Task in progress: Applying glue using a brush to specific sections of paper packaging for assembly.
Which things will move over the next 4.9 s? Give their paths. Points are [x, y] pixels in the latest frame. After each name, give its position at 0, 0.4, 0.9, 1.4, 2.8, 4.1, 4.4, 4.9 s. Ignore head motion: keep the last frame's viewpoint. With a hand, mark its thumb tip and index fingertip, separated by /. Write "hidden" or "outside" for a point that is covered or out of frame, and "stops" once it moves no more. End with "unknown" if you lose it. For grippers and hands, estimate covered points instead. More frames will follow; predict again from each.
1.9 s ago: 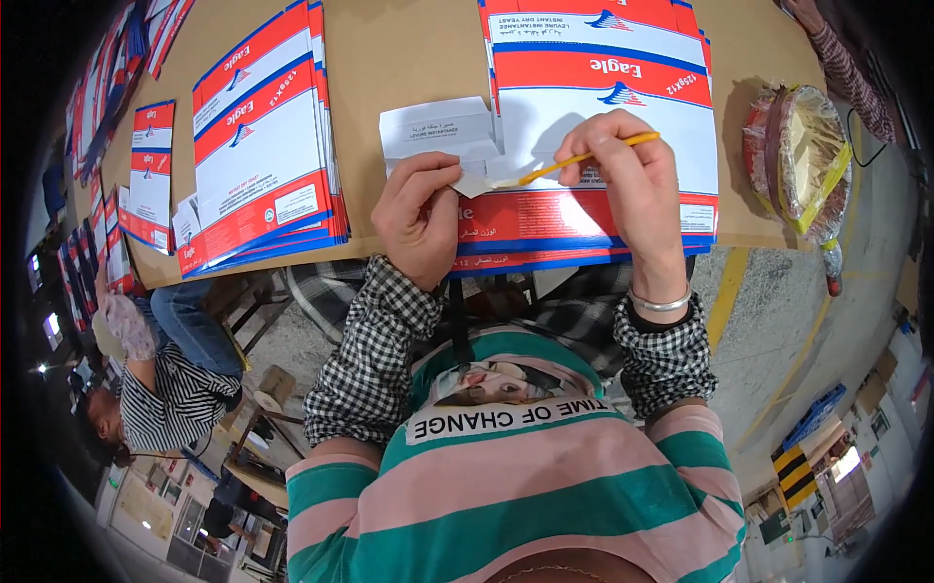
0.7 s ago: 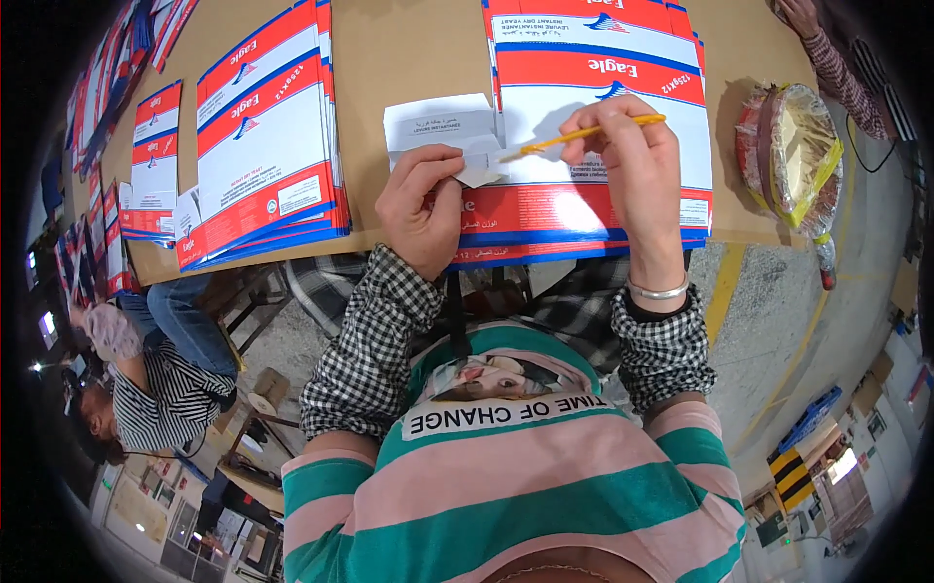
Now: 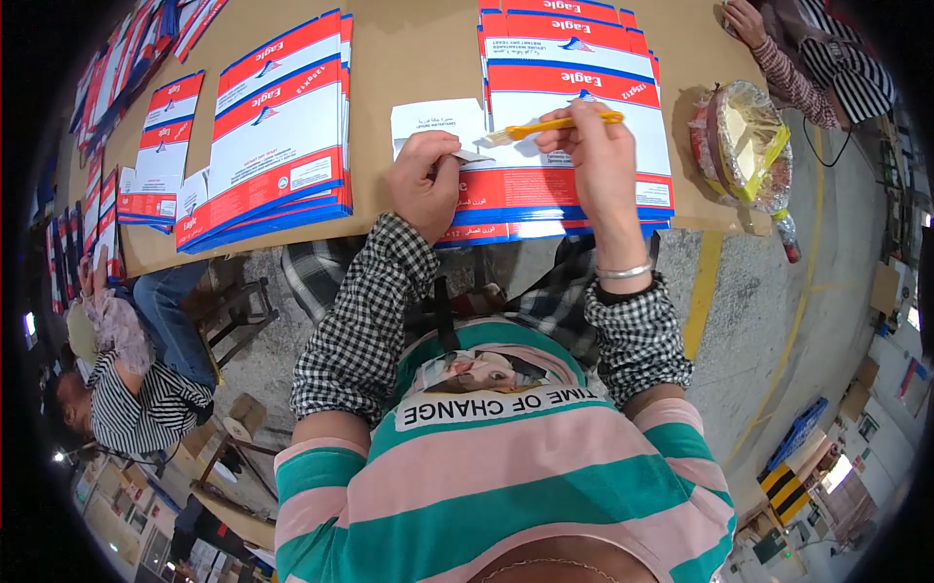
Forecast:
yellow glue brush: [552, 125] [624, 122] [717, 182] [831, 232] [734, 167] [693, 134] [674, 115] outside
flat red, white and blue Eagle carton: [569, 114] [564, 125] [560, 128] [441, 93] [261, 114] [268, 141] stops
left hand: [450, 154]/[456, 147] [462, 153]/[457, 121] [459, 199]/[450, 155] [351, 168]/[340, 125] [316, 151]/[287, 122] [449, 177]/[444, 157] unknown
right hand: [585, 102]/[563, 111] [664, 112]/[637, 115] [758, 190]/[730, 176] [863, 285]/[851, 254] [785, 186]/[761, 178] [747, 144]/[727, 138] [733, 123]/[710, 120] unknown

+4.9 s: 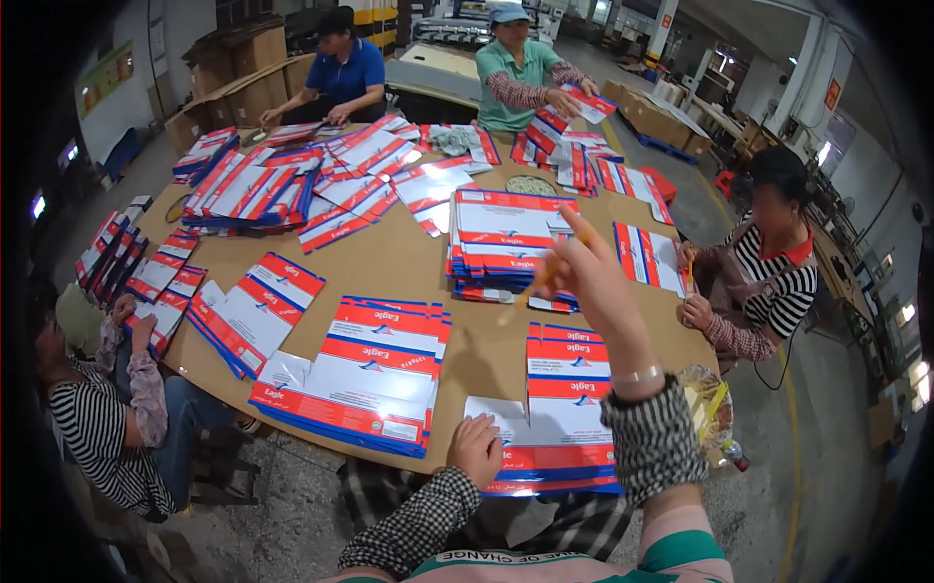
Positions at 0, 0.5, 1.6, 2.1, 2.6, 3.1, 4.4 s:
yellow glue brush: [543, 274] [477, 180] [537, 266] [567, 396] [573, 459] [563, 456] [580, 420]
right hand: [552, 246]/[558, 212] [474, 148]/[476, 157] [553, 213]/[544, 228] [586, 357]/[566, 335] [593, 434]/[574, 422] [585, 431]/[569, 427] [602, 393]/[582, 380]

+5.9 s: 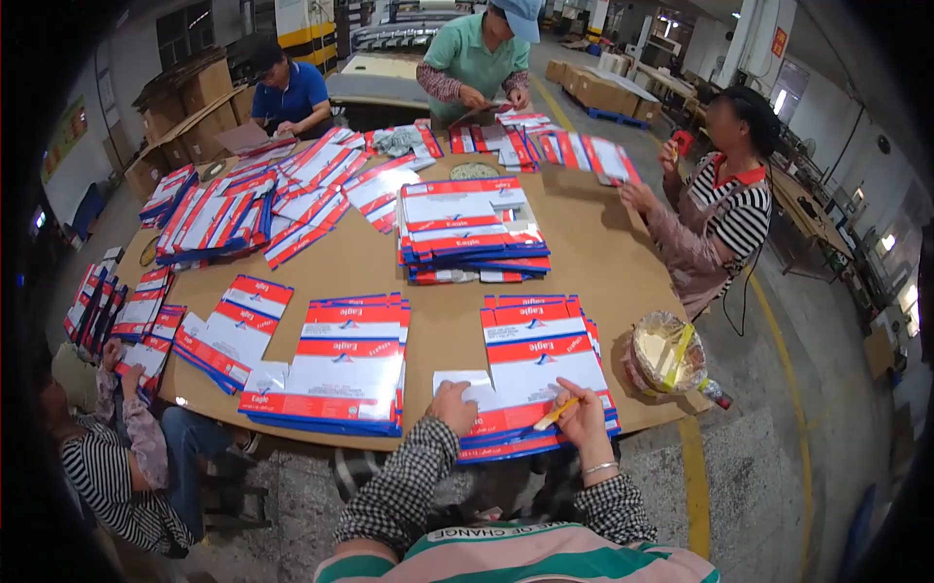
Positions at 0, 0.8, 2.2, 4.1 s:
yellow glue brush: [560, 411] [569, 388] [669, 325] [528, 412]
left hand: [470, 403]/[465, 385] [469, 386]/[461, 392] [444, 393]/[443, 395] [455, 398]/[455, 399]
right hand: [578, 384]/[556, 377] [596, 379]/[582, 370] [659, 318]/[657, 321] [549, 383]/[544, 387]

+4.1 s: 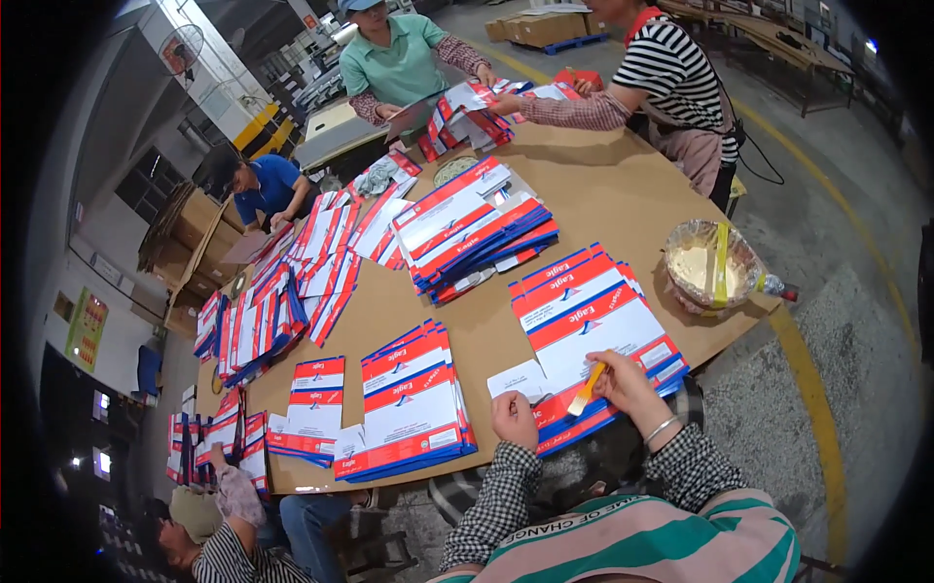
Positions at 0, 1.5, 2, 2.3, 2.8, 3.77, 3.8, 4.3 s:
yellow glue brush: [588, 386] [596, 395] [598, 396] [596, 397] [596, 396] [602, 388] [602, 387] [473, 228]
right hand: [598, 349]/[595, 355] [597, 361]/[578, 364] [597, 364]/[578, 367] [598, 361]/[579, 366] [597, 361]/[579, 365] [600, 358]/[582, 362] [600, 356]/[581, 361] [456, 195]/[454, 183]

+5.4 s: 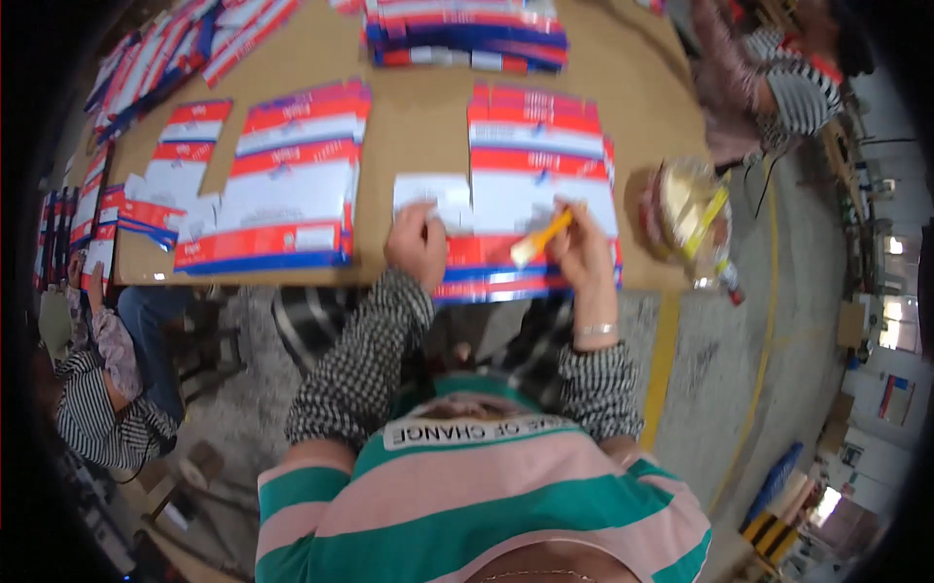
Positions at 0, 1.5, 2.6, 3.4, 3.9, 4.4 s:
yellow glue brush: [543, 238] [515, 213] [516, 217] [514, 216] [517, 217] [525, 219]
left hand: [431, 220]/[432, 207] [428, 234]/[432, 227] stops
right hand: [578, 205]/[559, 201] [540, 189]/[521, 197] [543, 199]/[528, 204] [536, 202]/[521, 205] stops

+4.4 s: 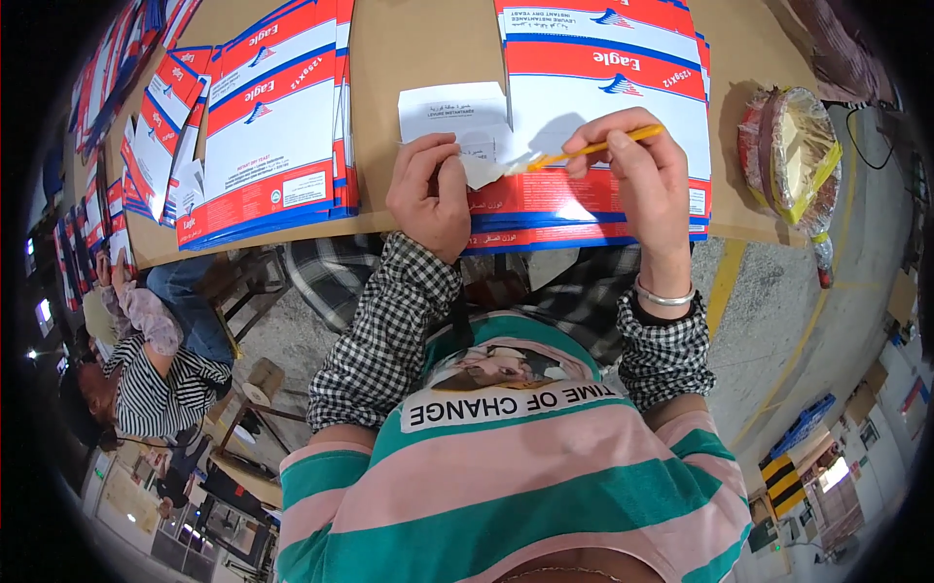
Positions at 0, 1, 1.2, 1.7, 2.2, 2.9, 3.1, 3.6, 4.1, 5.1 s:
yellow glue brush: [585, 150] [568, 131] [576, 128] [572, 131] [567, 116] [573, 103] [615, 114] [693, 172] [728, 208] hidden
flat red, white and blue Eagle carton: [606, 117] [605, 116] [605, 116] [605, 115] [605, 114] [607, 105] [605, 95] [606, 99] [608, 89] [557, 93]
right hand: [603, 135]/[585, 133] [599, 102]/[575, 114] [613, 98]/[585, 110] [606, 102]/[579, 111] [597, 92]/[573, 103] [603, 83]/[581, 91] [666, 99]/[641, 104] [747, 177]/[725, 169] [788, 222]/[763, 208] unknown

